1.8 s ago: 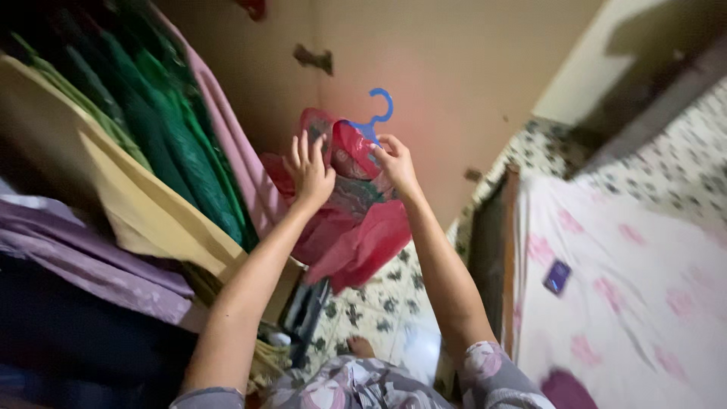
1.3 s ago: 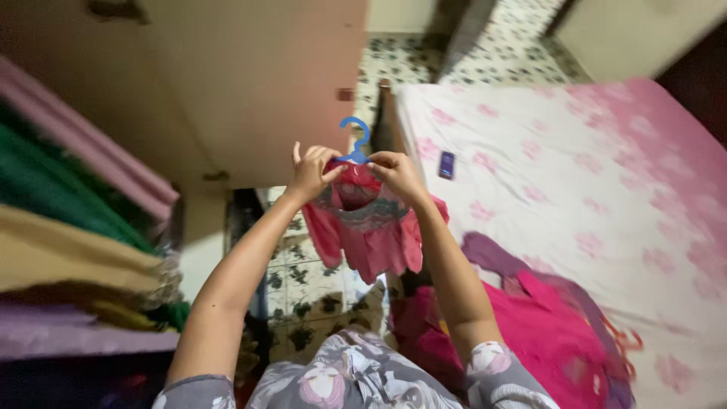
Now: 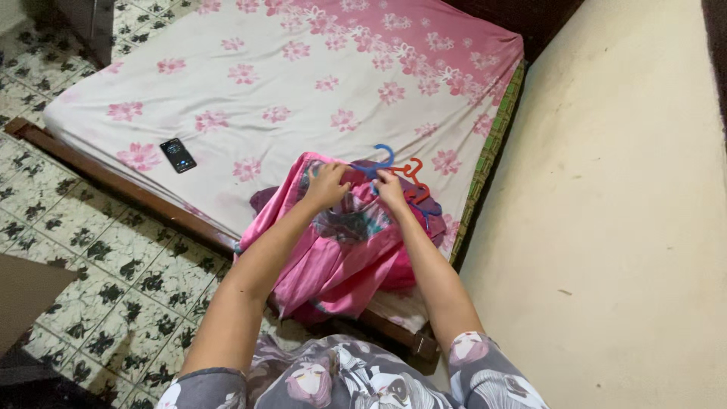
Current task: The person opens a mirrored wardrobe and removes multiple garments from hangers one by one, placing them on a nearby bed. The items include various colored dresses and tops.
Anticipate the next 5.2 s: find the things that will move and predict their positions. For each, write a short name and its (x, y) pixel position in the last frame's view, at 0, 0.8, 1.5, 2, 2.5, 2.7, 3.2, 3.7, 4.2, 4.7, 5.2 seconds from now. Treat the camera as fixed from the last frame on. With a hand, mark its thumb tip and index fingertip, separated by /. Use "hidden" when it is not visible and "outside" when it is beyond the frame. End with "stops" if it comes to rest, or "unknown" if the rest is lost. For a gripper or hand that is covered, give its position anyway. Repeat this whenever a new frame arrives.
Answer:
mauve top on blue hanger: outside outside outside outside outside outside outside outside outside (47, 399) (165, 291)
left hand: (349, 186)/(350, 171) (221, 195)/(225, 196) outside unknown
right hand: (372, 178)/(371, 172) (208, 188)/(202, 191) outside outside unknown

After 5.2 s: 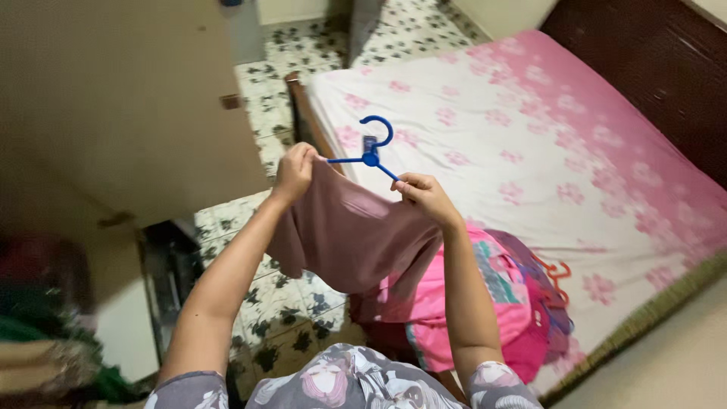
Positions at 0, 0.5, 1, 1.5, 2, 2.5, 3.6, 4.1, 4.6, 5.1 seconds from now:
mauve top on blue hanger: (352, 239) (420, 255) (467, 264) (475, 275) (447, 263) stops
left hand: (312, 150)/(312, 155) (424, 181)/(426, 167) (505, 224)/(513, 211) (535, 239)/(539, 231) (455, 196)/(452, 199) (254, 215)/(255, 210) outside outside outside outside
right hand: (398, 182)/(394, 189) (463, 213)/(458, 218) (553, 238)/(546, 239) (567, 259)/(577, 253) (461, 188)/(452, 185) (276, 211)/(271, 203) outside outside outside outside

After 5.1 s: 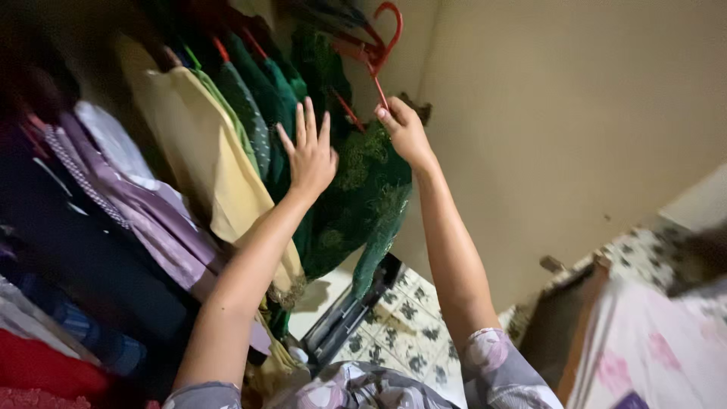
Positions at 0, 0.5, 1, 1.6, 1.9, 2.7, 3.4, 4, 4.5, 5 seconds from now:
green gold-embroidered top on red hanger: (358, 193) (408, 274) outside outside outside outside outside stops
green satin dress on lime hanger: (293, 91) (293, 91) (293, 91) (293, 91) (293, 91) (293, 91) (293, 91) (293, 91) (293, 91) (301, 157)
left hand: (329, 150)/(325, 115) (398, 263)/(398, 233) (545, 358)/(548, 339) outside outside outside (454, 362)/(464, 362) (308, 202)/(312, 186) (289, 111)/(278, 85) (297, 112)/(290, 87)
right hand: (377, 109)/(378, 114) (482, 262)/(476, 266) outside outside outside outside (464, 387)/(466, 375) (326, 194)/(324, 187) (258, 36)/(263, 15) (264, 42)/(250, 16)

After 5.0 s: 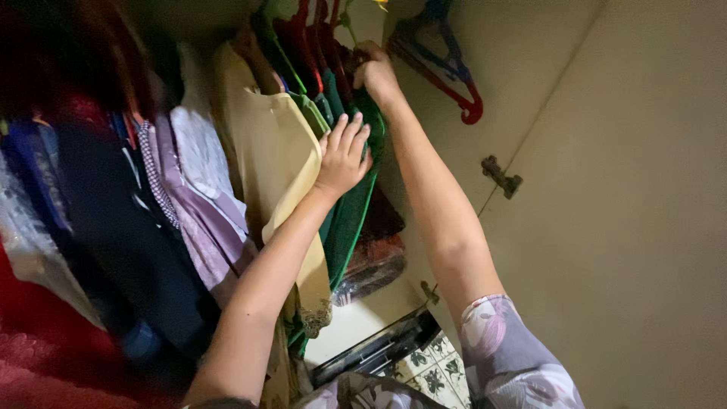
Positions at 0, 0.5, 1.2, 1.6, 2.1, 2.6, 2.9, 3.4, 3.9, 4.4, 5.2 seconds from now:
green satin dress on lime hanger: (358, 193) (379, 217) (398, 395) outside outside outside outside hidden outside outside outside
left hand: (366, 150)/(366, 125) (366, 158)/(368, 126) (413, 358)/(425, 339) outside outside outside outside outside unknown
right hand: (360, 78)/(354, 52) (402, 134)/(408, 129) (468, 374)/(470, 385) outside outside unknown

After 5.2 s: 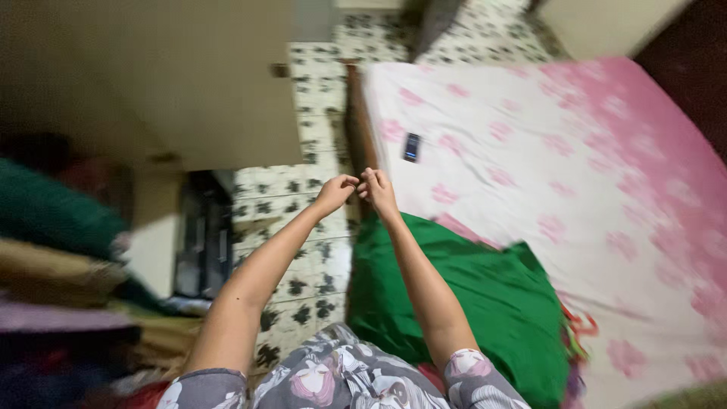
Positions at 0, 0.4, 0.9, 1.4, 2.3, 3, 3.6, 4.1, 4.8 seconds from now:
dark teal lace dress on red hanger: (57, 210) (57, 210) (57, 210) outside outside (72, 153) (239, 205) (317, 190) (419, 214)
left hand: (352, 187)/(355, 181) (183, 188)/(189, 181) outside outside outside (100, 153)/(51, 117) (237, 170)/(221, 144) (296, 127)/(258, 102) (390, 159)/(383, 165)
right hand: (370, 170)/(363, 178) (184, 183)/(193, 191) outside outside outside (83, 68)/(99, 79) (283, 129)/(282, 135) (401, 120)/(395, 126) (513, 161)/(504, 170)

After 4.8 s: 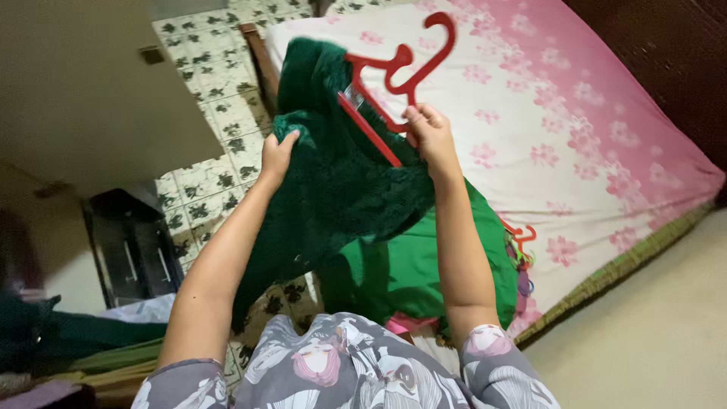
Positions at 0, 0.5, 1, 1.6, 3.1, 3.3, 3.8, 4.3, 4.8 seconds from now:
dark teal lace dress on red hanger: (335, 187) (418, 222) (455, 239) (411, 240) hidden hidden hidden hidden hidden
dark green beaded dress on brown hanger: (74, 335) (74, 335) (74, 335) (74, 335) (74, 335) outside outside outside outside
left hand: (296, 134)/(292, 142) (416, 183)/(412, 171) (484, 203)/(485, 195) (380, 162)/(381, 162) outside outside outside outside outside
right hand: (410, 110)/(405, 120) (496, 188)/(492, 191) (581, 226)/(605, 220) (375, 156)/(371, 153) unknown

